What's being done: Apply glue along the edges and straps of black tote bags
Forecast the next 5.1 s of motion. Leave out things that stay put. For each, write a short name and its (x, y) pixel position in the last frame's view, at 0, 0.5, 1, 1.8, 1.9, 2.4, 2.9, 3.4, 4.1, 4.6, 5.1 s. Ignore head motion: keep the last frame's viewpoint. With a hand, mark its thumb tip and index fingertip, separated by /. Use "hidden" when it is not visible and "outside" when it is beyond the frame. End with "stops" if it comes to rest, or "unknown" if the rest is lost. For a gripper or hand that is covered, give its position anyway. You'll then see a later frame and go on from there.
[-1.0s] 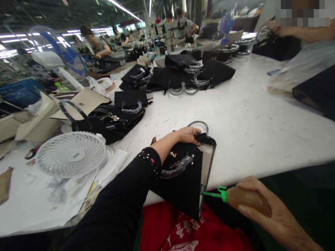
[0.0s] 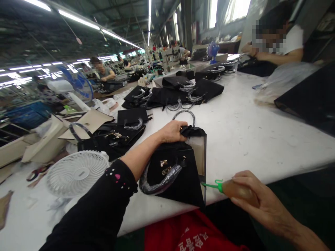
black tote bag with plastic-wrapped handles: (177, 165) (181, 158) (178, 167) (177, 173) (176, 173) (178, 174) (177, 173) (177, 174) (178, 179) stops
amber glue bottle with green nozzle: (236, 190) (230, 170) (232, 168) (233, 175) (234, 173) (236, 178) (234, 180) (236, 183) (235, 189) (236, 188) (236, 191)
left hand: (185, 139)/(186, 135) (186, 149)/(192, 141) (180, 159)/(189, 158) (175, 164)/(183, 158) (174, 165)/(183, 160) (172, 166)/(181, 162) (173, 167)/(183, 163) (170, 169)/(183, 164) (171, 173)/(184, 170) (170, 173)/(183, 170) (172, 171)/(183, 170)
right hand: (234, 195)/(232, 183) (228, 173)/(227, 162) (230, 174)/(231, 164) (230, 179)/(230, 168) (230, 177)/(231, 167) (232, 181)/(233, 171) (232, 185)/(230, 173) (233, 185)/(233, 173) (231, 190)/(231, 180) stops

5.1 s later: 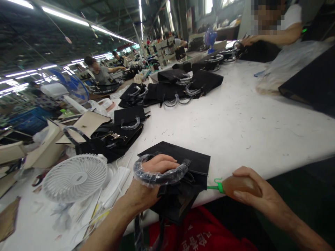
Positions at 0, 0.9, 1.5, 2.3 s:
amber glue bottle with green nozzle: (239, 188) (237, 189) (239, 194) (240, 198)
right hand: (233, 187)/(234, 176) (234, 193)/(234, 181) (233, 195)/(234, 183) (237, 205)/(236, 189)

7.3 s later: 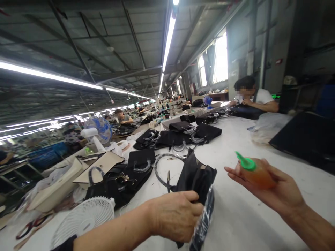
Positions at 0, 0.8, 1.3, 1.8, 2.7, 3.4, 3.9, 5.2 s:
black tote bag with plastic-wrapped handles: (195, 192) (209, 209) (200, 213) (189, 201) (181, 197) (177, 190) (172, 197) (188, 242)
amber glue bottle with green nozzle: (256, 174) (225, 185) (214, 182) (197, 183) (242, 190) (258, 212) (274, 223) (252, 235)
left hand: (197, 230)/(186, 230) (209, 232)/(224, 237) (178, 212)/(194, 186) unknown
right hand: (259, 156)/(249, 159) (221, 171)/(210, 175) (211, 169)/(205, 175) (197, 169)/(191, 174) (241, 175)/(236, 174) (258, 200)/(252, 194) (269, 214)/(263, 206) (248, 234)/(247, 221)

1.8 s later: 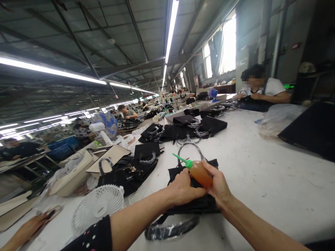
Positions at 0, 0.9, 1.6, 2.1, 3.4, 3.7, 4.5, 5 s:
black tote bag with plastic-wrapped handles: (193, 190) (184, 186) (181, 179) (176, 186) (191, 225) (192, 226) (192, 225) (192, 223)
amber glue bottle with green nozzle: (200, 173) (245, 180) (261, 201) (276, 212) (253, 221) (255, 215) (253, 218) (252, 226)
right hand: (200, 159)/(194, 165) (245, 166)/(240, 165) (261, 190)/(256, 184) (272, 203)/(266, 196) (249, 220)/(249, 209) (249, 216)/(250, 205) (250, 221)/(249, 209) (251, 233)/(246, 218)

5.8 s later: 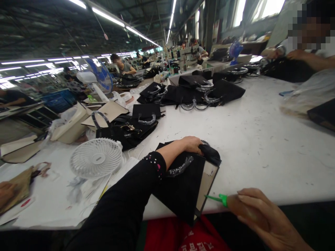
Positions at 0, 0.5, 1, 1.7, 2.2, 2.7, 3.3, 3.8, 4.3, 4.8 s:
black tote bag with plastic-wrapped handles: (186, 178) (186, 178) (186, 179) (186, 179) (186, 179) (186, 178) (184, 176) (194, 160) (194, 164) (193, 165)
amber glue bottle with green nozzle: (243, 208) (244, 212) (239, 228) (247, 198) (253, 189) (241, 221) (239, 218) (250, 182) (254, 183) (257, 188)
left hand: (203, 156)/(202, 152) (203, 156)/(202, 151) (202, 156)/(202, 151) (202, 155)/(202, 152) (202, 155)/(202, 152) (203, 155)/(202, 151) (200, 147)/(199, 145) (198, 145)/(197, 146) (195, 151)/(201, 151) (193, 154)/(200, 153)
right hand: (242, 212)/(239, 198) (242, 224)/(240, 208) (240, 229)/(236, 214) (245, 205)/(245, 192) (247, 193)/(251, 180) (240, 233)/(237, 215) (237, 216)/(236, 206) (244, 183)/(247, 172) (252, 185)/(255, 176) (252, 189)/(253, 178)

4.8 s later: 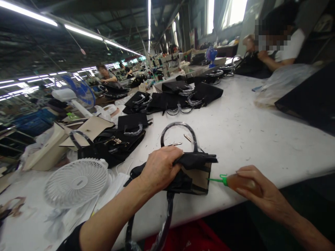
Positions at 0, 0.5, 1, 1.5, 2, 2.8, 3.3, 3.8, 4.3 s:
black tote bag with plastic-wrapped handles: (179, 173) (179, 179) (178, 184) (179, 189) (179, 189) (180, 195) (179, 197) stops
amber glue bottle with green nozzle: (241, 184) (240, 186) (238, 185) (241, 197) (243, 197) (244, 201) (244, 201) (249, 217) (245, 212)
left hand: (177, 161)/(184, 159) (175, 168)/(184, 164) (173, 173)/(183, 168) (172, 182)/(183, 176) (171, 184)/(183, 177) (172, 188)/(184, 181) (172, 190)/(184, 183) (173, 191)/(185, 184) (175, 192)/(185, 185)
right hand: (238, 186)/(237, 174) (238, 187)/(235, 177) (238, 191)/(236, 180) (239, 200)/(236, 188) (241, 200)/(239, 188) (238, 197)/(238, 187) (239, 202)/(240, 192) (244, 215)/(242, 199) (242, 215)/(243, 201)

